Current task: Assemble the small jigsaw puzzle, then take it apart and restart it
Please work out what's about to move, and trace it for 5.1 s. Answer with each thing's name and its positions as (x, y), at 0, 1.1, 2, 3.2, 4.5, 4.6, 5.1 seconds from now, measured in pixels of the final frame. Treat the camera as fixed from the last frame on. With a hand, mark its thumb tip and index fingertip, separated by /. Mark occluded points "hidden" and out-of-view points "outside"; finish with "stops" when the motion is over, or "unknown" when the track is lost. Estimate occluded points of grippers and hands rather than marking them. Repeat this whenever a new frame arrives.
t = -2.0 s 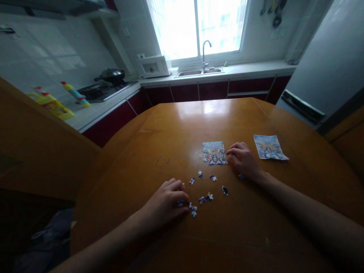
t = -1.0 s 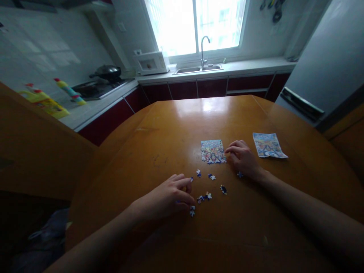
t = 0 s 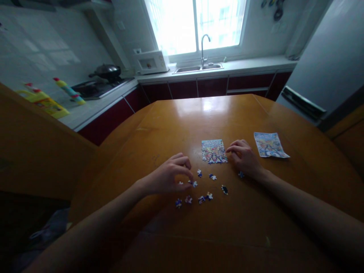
blue and white puzzle piece: (195, 184) (204, 163) stops
left hand: (193, 185)/(192, 184) (204, 164)/(204, 162) (202, 161)/(207, 162) (199, 159)/(209, 160) (198, 157)/(205, 160) stops
right hand: (232, 152)/(226, 155) (232, 151)/(227, 155) (231, 151)/(227, 155) (234, 150)/(228, 155) (235, 150)/(230, 153) (235, 149)/(230, 152) (236, 148)/(230, 147)

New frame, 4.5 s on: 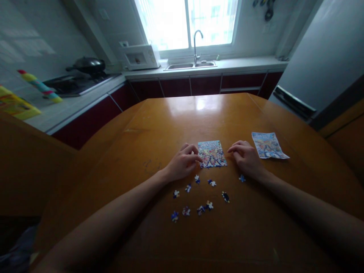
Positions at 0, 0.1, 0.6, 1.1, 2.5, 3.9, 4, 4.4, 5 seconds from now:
pink and purple puzzle piece: (186, 211) (186, 211) (186, 211) (186, 211) (189, 209) (225, 160) (226, 159) (224, 168) (225, 168)
right hand: (234, 152)/(229, 155) (235, 151)/(229, 154) (235, 150)/(229, 149) (233, 151)/(227, 152) (193, 206)/(186, 211) (228, 162)/(226, 161) (230, 161)/(228, 161) (226, 168)/(226, 169) (228, 167)/(228, 172)

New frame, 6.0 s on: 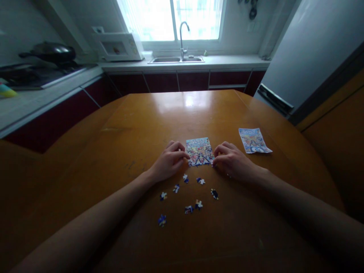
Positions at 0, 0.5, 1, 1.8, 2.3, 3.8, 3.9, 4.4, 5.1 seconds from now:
blue puzzle piece: (162, 220) (162, 220) (163, 220) (176, 187) (192, 169) stops
left hand: (184, 158)/(190, 161) (181, 167)/(183, 164) (159, 228)/(157, 229) (173, 189)/(173, 189) (190, 172)/(190, 171) (186, 167)/(192, 168) (184, 167)/(192, 169) stops
right hand: (218, 162)/(214, 168) (222, 159)/(216, 163) (204, 186)/(195, 180) (205, 188)/(202, 192) (220, 154)/(216, 165) (220, 149)/(215, 156) (222, 146)/(217, 155) (222, 145)/(217, 154) (205, 177)/(206, 178)

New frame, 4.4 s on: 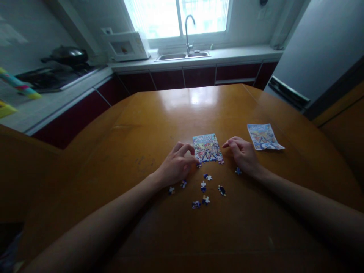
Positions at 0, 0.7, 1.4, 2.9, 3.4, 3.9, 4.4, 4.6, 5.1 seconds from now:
white and navy puzzle piece: (208, 177) (208, 177) (208, 177) (205, 163) stops
right hand: (230, 140)/(224, 149) (212, 173)/(213, 174) (210, 180)/(212, 180) (207, 163)/(206, 164) (207, 163)/(206, 165) (207, 162)/(207, 166) (209, 162)/(206, 164) (210, 163)/(207, 166) (213, 157)/(207, 162)

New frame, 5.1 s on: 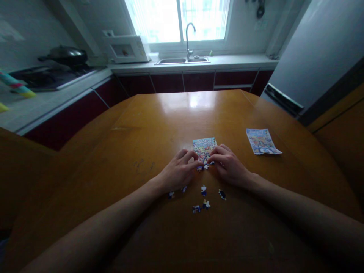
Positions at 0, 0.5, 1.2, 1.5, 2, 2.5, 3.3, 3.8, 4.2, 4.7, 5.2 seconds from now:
white and navy puzzle piece: (204, 190) (204, 190) (204, 190) (204, 190) (204, 190) (204, 185) (221, 160) (218, 164) (219, 163) (215, 165) (214, 166)
left hand: (191, 168)/(203, 166) (191, 168)/(203, 168) (189, 162)/(199, 161) stops
right hand: (214, 161)/(208, 166) (211, 166)/(206, 170) (211, 172)/(205, 175) (214, 169)/(210, 171) (206, 184)/(201, 188) (207, 182)/(207, 187) (223, 159)/(222, 159) (218, 165)/(217, 167) (221, 164)/(218, 165) (221, 166)/(218, 170) (219, 166)/(214, 170)

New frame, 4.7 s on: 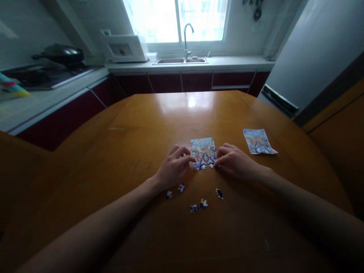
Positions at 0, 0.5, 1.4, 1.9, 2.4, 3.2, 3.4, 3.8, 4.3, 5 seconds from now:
black puzzle piece: (220, 193) (220, 193) (220, 193) (220, 194) (217, 192) (212, 187) (212, 186) (213, 186) (211, 184) (207, 175)
right hand: (219, 165)/(215, 170) (217, 166)/(211, 169) (219, 166)/(214, 169) (222, 193)/(221, 199) (221, 191)/(219, 195) (217, 187)/(218, 188) (215, 179)/(214, 184) (215, 179)/(214, 183) (216, 184)/(217, 186) (212, 176)/(214, 177)

